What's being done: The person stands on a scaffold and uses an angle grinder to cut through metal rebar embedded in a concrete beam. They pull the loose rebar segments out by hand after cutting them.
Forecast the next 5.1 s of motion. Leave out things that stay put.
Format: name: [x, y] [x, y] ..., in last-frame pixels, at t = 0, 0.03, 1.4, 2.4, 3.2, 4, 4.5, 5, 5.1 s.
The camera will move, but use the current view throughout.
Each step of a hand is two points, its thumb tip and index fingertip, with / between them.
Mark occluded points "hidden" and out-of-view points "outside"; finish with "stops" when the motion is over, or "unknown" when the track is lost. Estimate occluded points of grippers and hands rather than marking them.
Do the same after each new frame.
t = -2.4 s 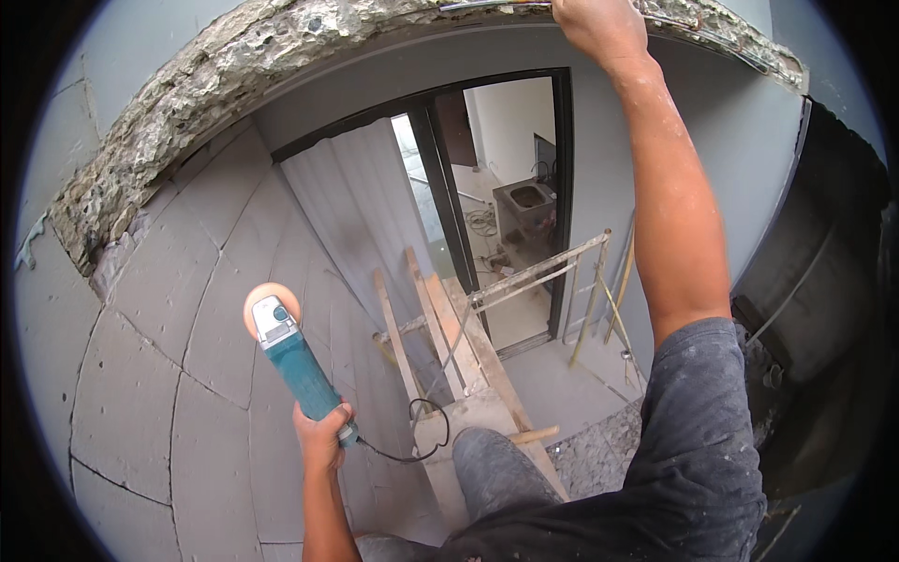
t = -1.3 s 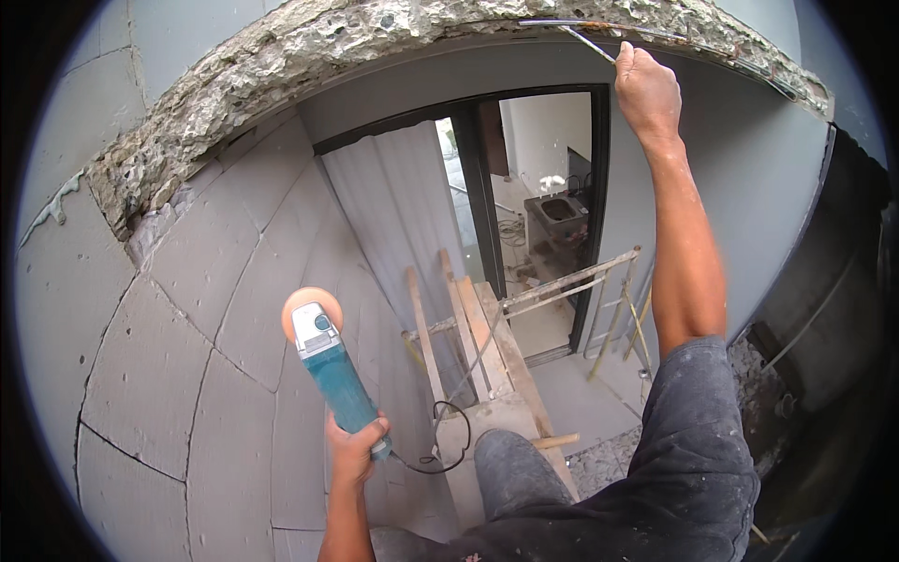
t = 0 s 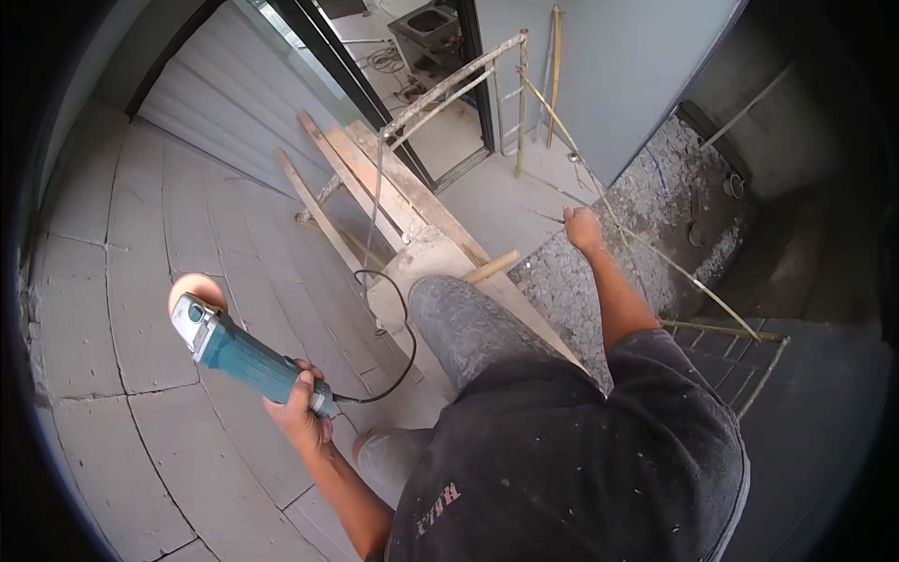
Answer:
teal angle grinder: [246, 357] [246, 358] [345, 58] hidden hidden outside [216, 227] [208, 284] [208, 285]
left hand: [306, 373]/[288, 361] [307, 377]/[289, 366] [372, 152]/[353, 125] outside outside [314, 15]/outside [267, 262]/[246, 250] [262, 310]/[241, 299] [262, 310]/[241, 297]
right hand: [571, 206]/[577, 220] [568, 219]/[574, 233] [308, 73]/[316, 65] unknown

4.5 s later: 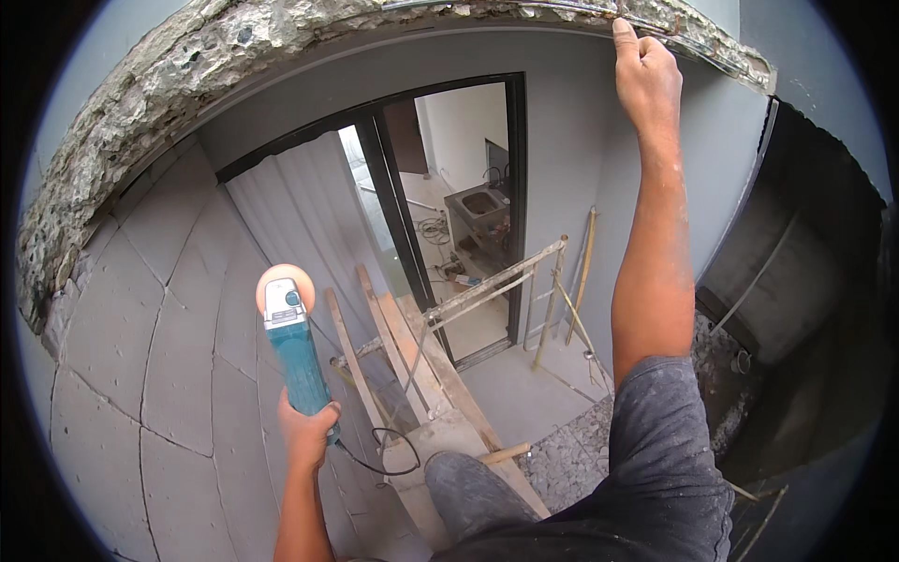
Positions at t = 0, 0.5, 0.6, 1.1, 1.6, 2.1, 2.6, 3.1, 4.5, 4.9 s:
teal angle grinder: [296, 357] [271, 395] [271, 396] [252, 416] [242, 411] [236, 416] [237, 408] [223, 429] [521, 293] [561, 276]
short rebar piece: [601, 13] [553, 30] [553, 26] [558, 26] [559, 27] [573, 30] [568, 34] [500, 128] hidden hidden
left hand: [334, 405]/[314, 386] [315, 438]/[294, 420] [316, 438]/[295, 419] [299, 464]/[280, 445] [289, 462]/[268, 441] [287, 465]/[266, 443] [287, 453]/[267, 433] [280, 470]/[258, 452] [525, 364]/[485, 331] [547, 342]/[508, 305]
right hand: [614, 26]/[623, 65] [583, 31]/[596, 55] [582, 33]/[593, 56] [593, 26]/[604, 48] [590, 27]/[599, 47] [605, 32]/[615, 51] [611, 39]/[617, 57] [555, 148]/[551, 163] [504, 291]/[506, 289] [540, 271]/[545, 268]

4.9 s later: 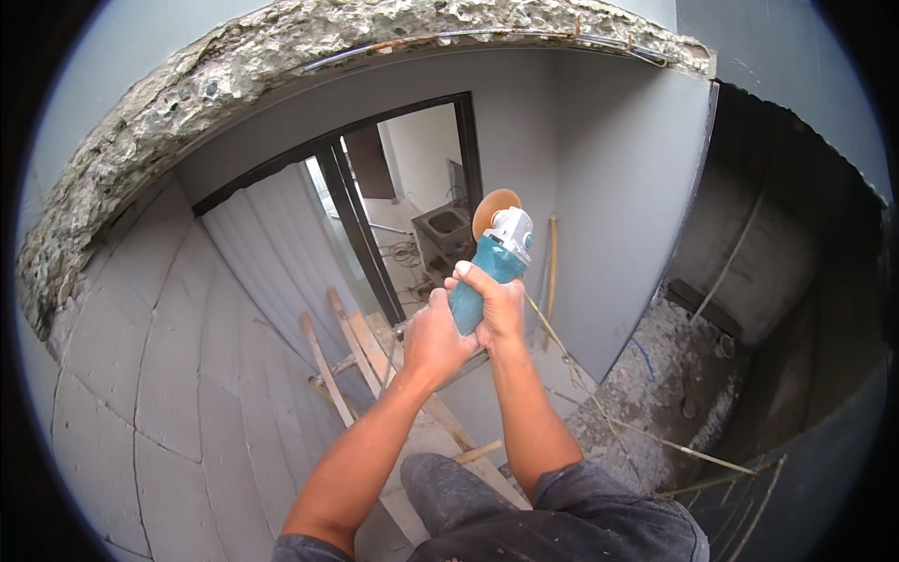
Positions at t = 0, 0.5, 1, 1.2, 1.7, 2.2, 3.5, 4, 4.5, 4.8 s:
teal angle grinder: [486, 270] [574, 190] [632, 46] [611, 29] [590, 25] [593, 32] [590, 35] [594, 36] [708, 97] [694, 277]
long rebar piece: [464, 34] [464, 34] [455, 43] [464, 53] hidden hidden [482, 93] [499, 118] [494, 102] [475, 238]
left hand: [483, 330]/[446, 302] [465, 171]/[444, 115] [423, 64]/[411, 72] [419, 73]/[418, 77] [424, 78]/[426, 80] [427, 92]/[430, 92] [452, 123]/[450, 132] [483, 145]/[480, 161] [466, 124]/[461, 134] [310, 141]/[300, 149]
right hand: [462, 265]/[470, 264] [551, 180]/[565, 176] [622, 65]/[642, 52] [613, 52]/[628, 32] [599, 51]/[614, 37] [603, 56]/[617, 44] [600, 58]/[612, 42] [603, 59]/[616, 43] [682, 98]/[707, 92] [677, 275]/[690, 268]

